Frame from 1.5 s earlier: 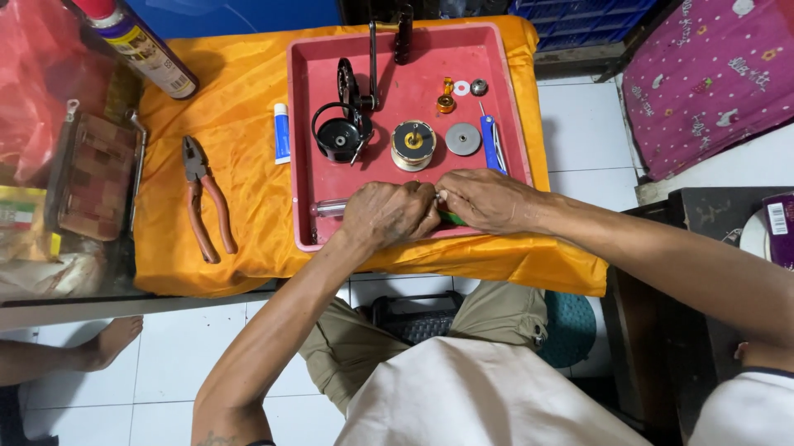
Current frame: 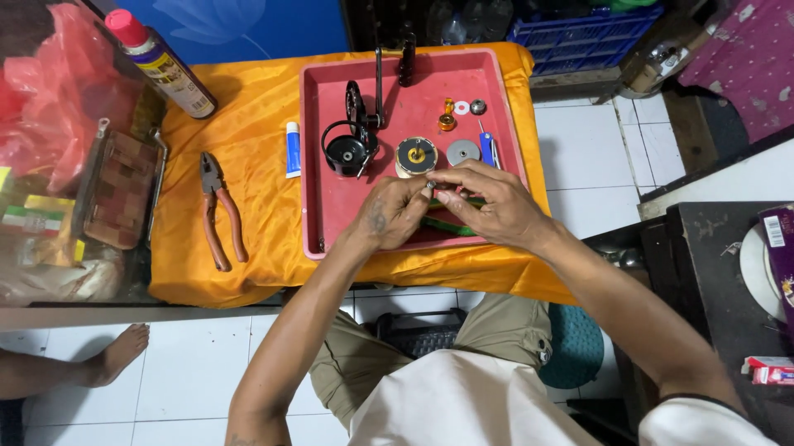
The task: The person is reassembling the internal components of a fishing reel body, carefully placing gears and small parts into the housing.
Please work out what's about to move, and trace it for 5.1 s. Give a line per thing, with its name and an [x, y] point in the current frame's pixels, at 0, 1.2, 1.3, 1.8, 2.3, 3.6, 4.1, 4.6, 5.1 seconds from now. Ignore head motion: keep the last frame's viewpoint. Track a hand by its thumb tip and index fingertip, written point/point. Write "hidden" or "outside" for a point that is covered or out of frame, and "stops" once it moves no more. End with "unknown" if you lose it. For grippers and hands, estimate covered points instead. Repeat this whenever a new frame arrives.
clear-handled screwdriver: hidden [347, 233] [339, 225] [335, 213] [340, 205] [288, 206] [281, 219] [279, 220] [281, 214]
green and yellow pliers: [434, 224] [434, 224] [434, 224] [434, 224] [434, 224] [424, 208] [473, 165] [459, 169] [460, 173]
left hand: [430, 196]/[417, 211] [431, 207]/[406, 225] [434, 209]/[406, 220] [434, 216]/[406, 220] [435, 223]/[415, 219] [385, 184]/[368, 200] [378, 185]/[359, 205] [381, 193]/[363, 211] [388, 192]/[366, 211]
right hand: [440, 195]/[428, 175] [442, 199]/[435, 195] [445, 204]/[435, 197] [452, 208]/[453, 205] [454, 222]/[458, 215] [444, 226]/[446, 207] [498, 172]/[500, 164] [488, 165]/[482, 159] [483, 161]/[490, 162]

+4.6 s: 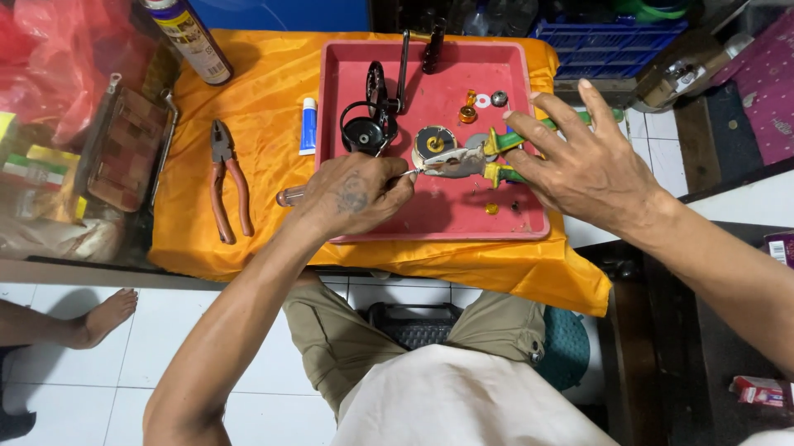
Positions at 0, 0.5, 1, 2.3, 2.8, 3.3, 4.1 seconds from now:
clear-handled screwdriver: [298, 196] [300, 189] [308, 185] [313, 183] [310, 183] [314, 184] [312, 176]
green and yellow pliers: [502, 159] [504, 162] [507, 169] [518, 177] [511, 173] [518, 173] [523, 181]
left hand: [405, 178]/[384, 196] [412, 178]/[387, 196] [417, 188]/[391, 198] [426, 189]/[409, 187] [424, 181]/[403, 189] [428, 184]/[405, 192] [426, 189]/[405, 192]
right hand: [518, 160]/[513, 153] [514, 156]/[522, 158] [529, 149]/[531, 163] [538, 199]/[526, 177] [526, 195]/[521, 183] [527, 181]/[530, 176] [545, 204]/[532, 179]

